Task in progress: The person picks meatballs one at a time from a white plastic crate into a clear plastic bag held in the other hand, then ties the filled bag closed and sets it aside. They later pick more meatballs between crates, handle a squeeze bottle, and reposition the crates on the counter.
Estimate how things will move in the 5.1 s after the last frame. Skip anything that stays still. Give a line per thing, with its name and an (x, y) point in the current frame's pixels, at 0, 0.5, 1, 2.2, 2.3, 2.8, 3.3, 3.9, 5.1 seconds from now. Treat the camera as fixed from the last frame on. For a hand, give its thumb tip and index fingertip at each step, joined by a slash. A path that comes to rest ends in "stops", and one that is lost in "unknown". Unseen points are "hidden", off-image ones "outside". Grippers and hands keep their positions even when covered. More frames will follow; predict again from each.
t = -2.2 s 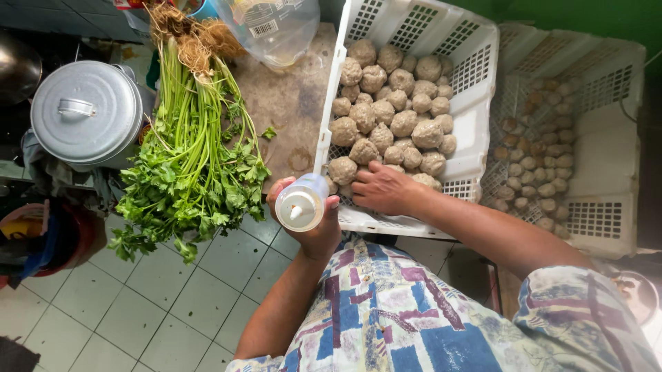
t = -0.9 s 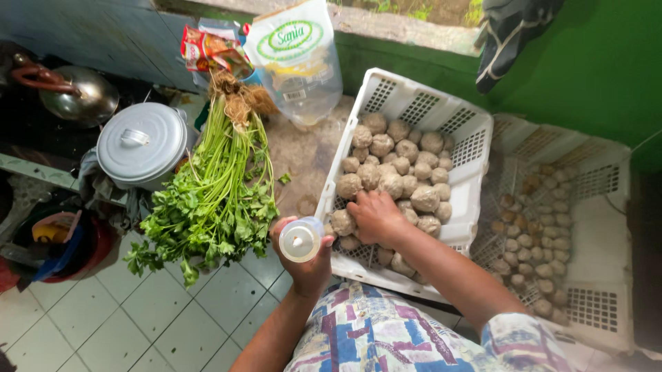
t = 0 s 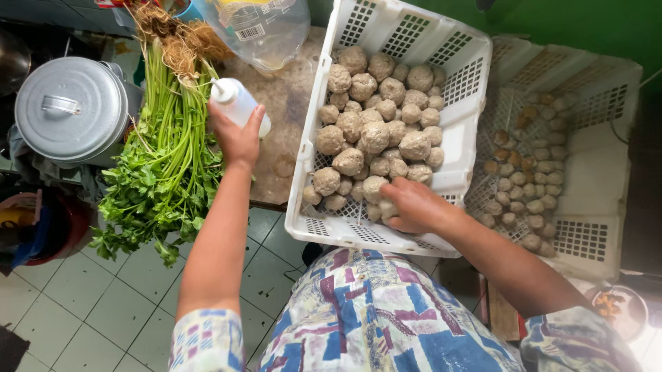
translucent squeeze bottle with white nozzle: (240, 106) (252, 86) (258, 91) stops
left hand: (264, 106)/(219, 88) (280, 89)/(230, 66) (350, 211)/(332, 182) (328, 205)/(319, 185) (328, 206)/(319, 185) (328, 211)/(317, 190) (322, 209)/(310, 188) (296, 158)/(271, 132) (299, 127)/(298, 120)
right hand: (387, 223)/(378, 196) (383, 203)/(370, 190) (397, 160)/(405, 137) (366, 161)/(355, 135) (355, 164)/(351, 135) (397, 181)/(391, 169) (409, 181)/(407, 173) (392, 187)/(412, 149) (438, 220)/(454, 212)

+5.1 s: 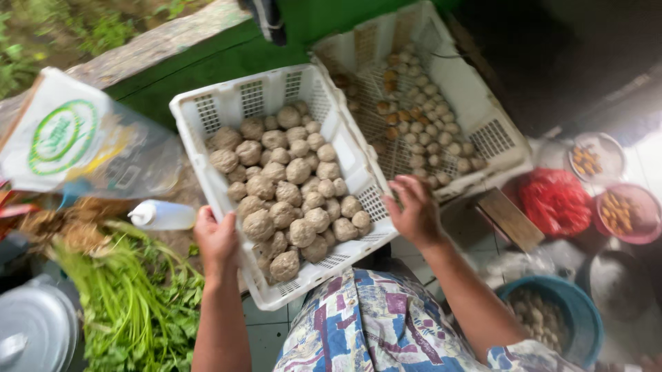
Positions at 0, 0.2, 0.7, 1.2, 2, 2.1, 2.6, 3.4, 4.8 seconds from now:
left hand: (229, 213)/(224, 209) (208, 206)/(201, 207) (300, 249)/(290, 218) (285, 263)/(254, 240) (368, 256)/(351, 229) (389, 250)/(384, 217) (386, 236)/(397, 206) (257, 250)/(218, 243) (254, 251)/(213, 243)
right hand: (384, 204)/(390, 189) (387, 224)/(391, 207) (394, 220)/(403, 212) (357, 249)/(362, 229) (411, 223)/(412, 209) (419, 216)/(417, 213) (422, 221)/(419, 219) (410, 163)/(403, 148) (417, 128)/(402, 124)

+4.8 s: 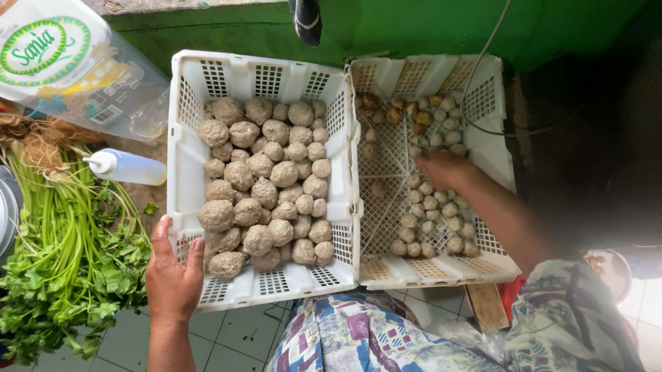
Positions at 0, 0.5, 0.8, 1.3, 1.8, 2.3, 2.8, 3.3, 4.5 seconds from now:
right hand: (430, 176)/(419, 165) (365, 133)/(380, 101) (351, 139)/(362, 125) (357, 113)/(363, 99) (376, 135)/(374, 122) (426, 117)/(421, 96) (420, 139)/(429, 127) (407, 130)/(406, 108) (418, 174)/(426, 168)

